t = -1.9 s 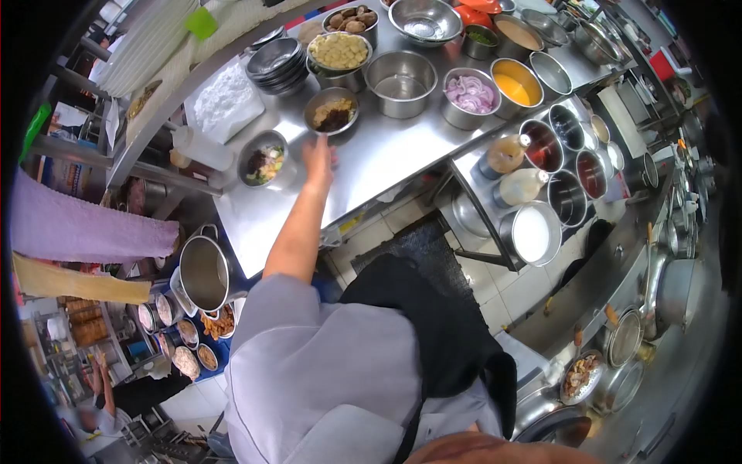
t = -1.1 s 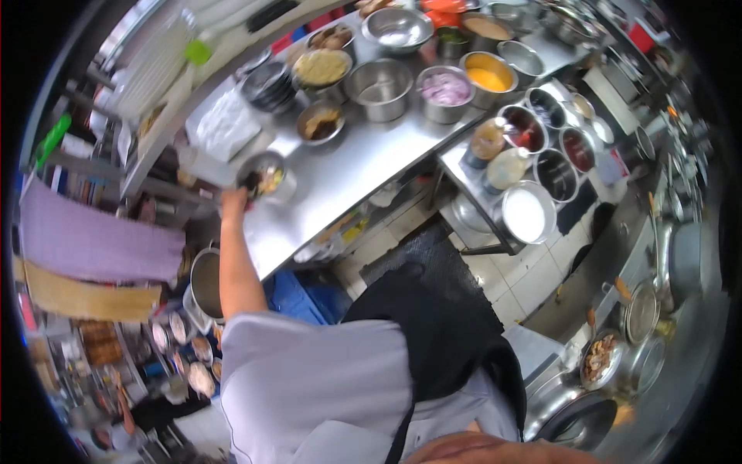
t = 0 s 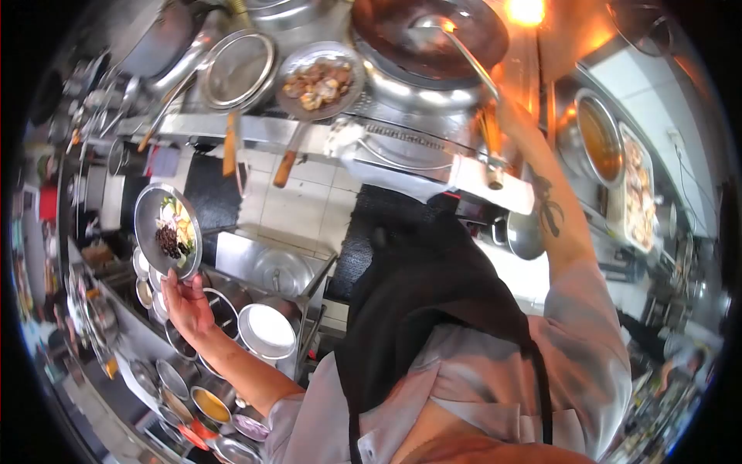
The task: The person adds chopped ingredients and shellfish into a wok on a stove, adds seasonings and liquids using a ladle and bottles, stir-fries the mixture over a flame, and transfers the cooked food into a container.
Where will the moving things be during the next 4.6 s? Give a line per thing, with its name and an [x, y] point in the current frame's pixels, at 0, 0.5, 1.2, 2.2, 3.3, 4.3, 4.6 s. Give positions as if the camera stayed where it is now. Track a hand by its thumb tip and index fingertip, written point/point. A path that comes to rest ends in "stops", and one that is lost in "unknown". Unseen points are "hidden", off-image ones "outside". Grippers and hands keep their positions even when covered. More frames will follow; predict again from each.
small steel bowl: [168, 231] [250, 134] [405, 8] outside [230, 418] [338, 449] [338, 449]
long steel ladle with wooden handle: [466, 56] [469, 61] [509, 45] [524, 44] [183, 268] [222, 367] [212, 371]
left hand: [167, 277]/[171, 269] [225, 171]/[230, 167] [397, 22]/[389, 24] [410, 14]/[408, 10] [262, 421]/[261, 418] [337, 420]/[338, 412] [333, 372]/[334, 366]
right hand: [499, 103]/[498, 87] [498, 112]/[499, 98] [512, 99]/[512, 99] [538, 99]/[535, 95] [277, 260]/[259, 251] [244, 351]/[240, 351] [231, 353]/[232, 354]

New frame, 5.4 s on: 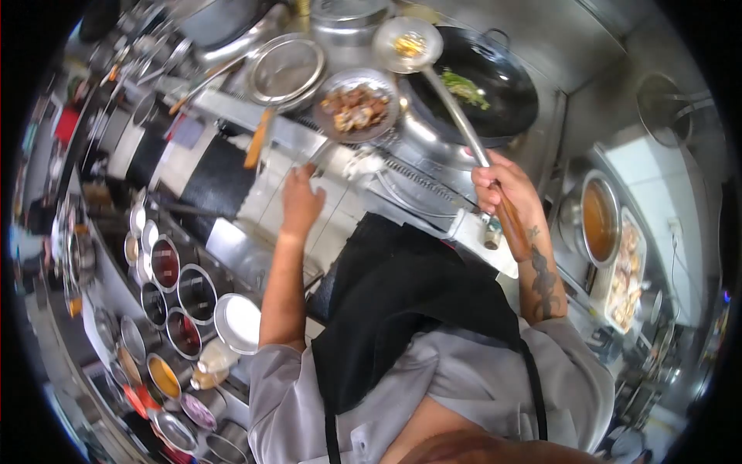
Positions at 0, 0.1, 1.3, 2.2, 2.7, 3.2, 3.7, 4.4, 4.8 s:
long steel ladle with wooden handle: [446, 99] [483, 105] [539, 118] [532, 127] [533, 135] [528, 151] [530, 149] [506, 135] [512, 132]
perforated steel skimmer with wooden handle: [356, 107] [355, 107] [420, 66] [350, 92] [362, 104] stops
black wok: [475, 87] [475, 87] [475, 87] [475, 87] [475, 87] [475, 87] [472, 84] [476, 91] [464, 102]
white cloth: [363, 166] [363, 166] [363, 166] [363, 166] [370, 163] [399, 148] [435, 130] [434, 141] [424, 168]
left hand: [317, 188]/[308, 168] [314, 181]/[307, 163] [395, 130]/[391, 126] [323, 166]/[333, 155] [365, 171]/[361, 142] [403, 121]/[416, 130] [447, 120]/[448, 123] [445, 131]/[446, 134] [439, 153]/[440, 153]
right hand: [483, 171]/[470, 157] [499, 167]/[493, 157] [527, 182]/[533, 167] [515, 199]/[529, 187] [512, 204]/[527, 194] [524, 226]/[536, 209] [566, 223]/[564, 198] [543, 207]/[542, 186] [531, 191]/[532, 173]

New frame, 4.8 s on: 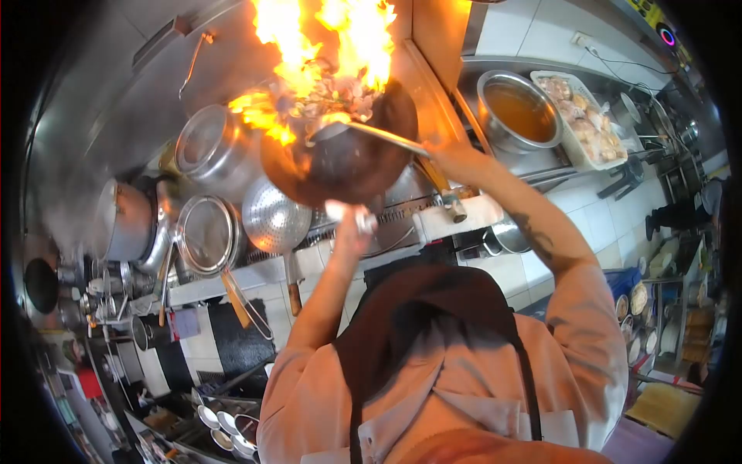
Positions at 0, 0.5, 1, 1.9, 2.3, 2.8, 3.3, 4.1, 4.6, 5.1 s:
long steel ladle with wooden handle: [383, 136] [456, 128] [536, 254] [539, 249] [552, 245] [444, 162] [374, 104] [301, 76] [157, 257] [155, 276]
black wok: [339, 139] [332, 121] [333, 123] [315, 113] stops
white cloth: [357, 218] [335, 179] [333, 190] [315, 219] [300, 239] [308, 254] [316, 245] [310, 251] [310, 251] hidden
left hand: [353, 202]/[354, 202] [334, 168]/[337, 169] [316, 176]/[325, 175] [300, 205]/[304, 203] [301, 231]/[299, 226] [315, 257]/[297, 243] [319, 256]/[294, 242] [252, 418]/[242, 423] [232, 445]/[232, 445] [231, 447]/[232, 447]
right hand: [439, 163]/[428, 148] [504, 225]/[509, 208] [520, 302]/[527, 296] [535, 286]/[530, 284] [565, 296]/[554, 289] [508, 214]/[482, 208] [406, 148]/[405, 138] [357, 139]/[356, 126] [228, 279]/[221, 269] [215, 285]/[208, 278]

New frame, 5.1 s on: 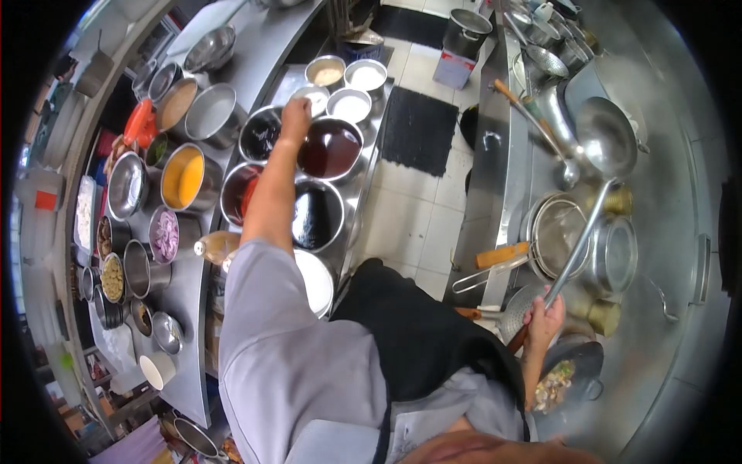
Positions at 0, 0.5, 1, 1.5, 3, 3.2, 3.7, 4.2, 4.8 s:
long steel ladle with wooden handle: [591, 220] [583, 169] [558, 115] [538, 96] [443, 59] [416, 68] [443, 79] [453, 79] [446, 82]
small metal spoon: [313, 104] [301, 107] [309, 65] [323, 61] [313, 77] [317, 57] [362, 56] [368, 63] [352, 72]
left hand: [308, 100]/[306, 100] [291, 109]/[290, 108] [291, 66]/[290, 68] [315, 58]/[315, 61] [291, 75]/[293, 79] [289, 57]/[292, 60] [353, 53]/[352, 56] [360, 58]/[359, 60] [331, 66]/[333, 69]
right hand: [539, 296]/[548, 286] [545, 245]/[552, 235] [538, 204]/[545, 194] [526, 178]/[531, 170] [470, 122]/[464, 118] [445, 115]/[438, 114] [463, 119]/[454, 116] [476, 126]/[466, 121] [471, 128]/[461, 123]

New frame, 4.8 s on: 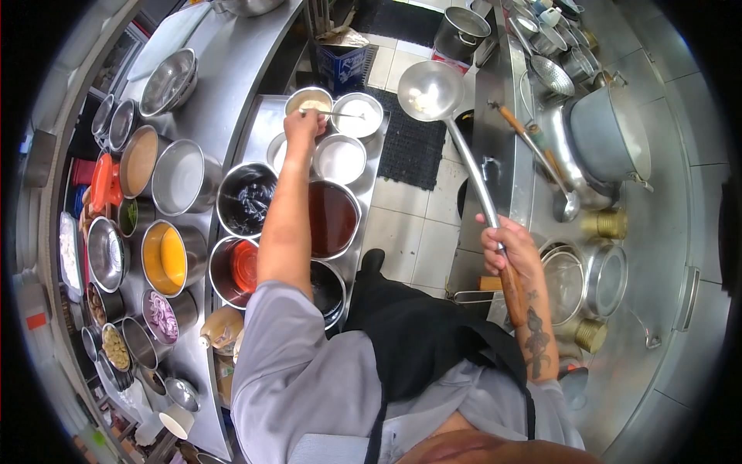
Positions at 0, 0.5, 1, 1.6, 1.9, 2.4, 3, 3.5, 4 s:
long steel ladle with wooden handle: [467, 162] [454, 170] [461, 171] [430, 171] [387, 182] [405, 168] [381, 183] [356, 176] [290, 232]
small metal spoon: [342, 115] [293, 119] [293, 150] [273, 157] [263, 140] [288, 154] [263, 140] [322, 182] hidden
left hand: [316, 109]/[318, 110] [273, 119]/[273, 121] [277, 148]/[276, 149] [244, 160]/[247, 162] [234, 144]/[238, 145] [268, 145]/[268, 150] [236, 143]/[238, 144] [321, 186]/[314, 182] [336, 322]/[332, 305]
right hand: [491, 231]/[479, 219] [483, 237]/[471, 226] [491, 242]/[479, 229] [470, 245]/[457, 232] [434, 240]/[421, 232] [445, 238]/[433, 226] [426, 242]/[413, 232] [414, 249]/[400, 236] [347, 278]/[339, 268]

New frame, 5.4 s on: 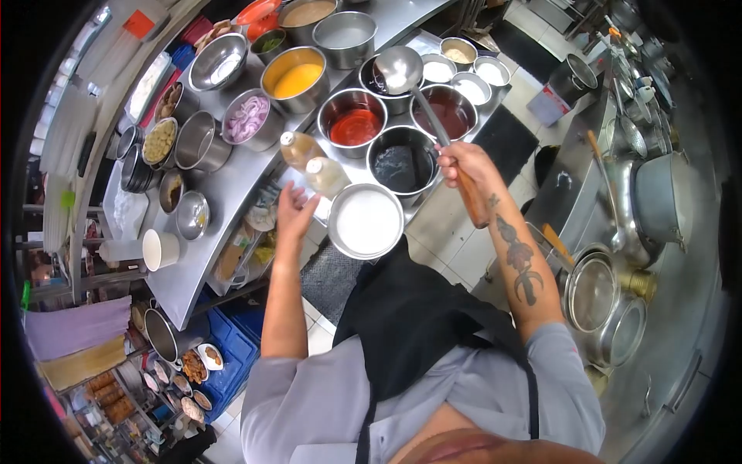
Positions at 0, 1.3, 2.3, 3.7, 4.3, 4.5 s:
long steel ladle with wooden handle: [431, 116] [552, 462] [505, 463] outside outside outside
squeeze bottle of pale liquid: [326, 176] [336, 209] [578, 356] [572, 422] [552, 431] [558, 433]
left hand: [317, 198]/[294, 182] [357, 235]/[312, 173] [571, 367]/[594, 338] [562, 430]/[569, 440] [540, 437]/[564, 426] [546, 442]/[572, 427]
right hand: [442, 150]/[440, 152] outside outside/[486, 463] outside outside outside

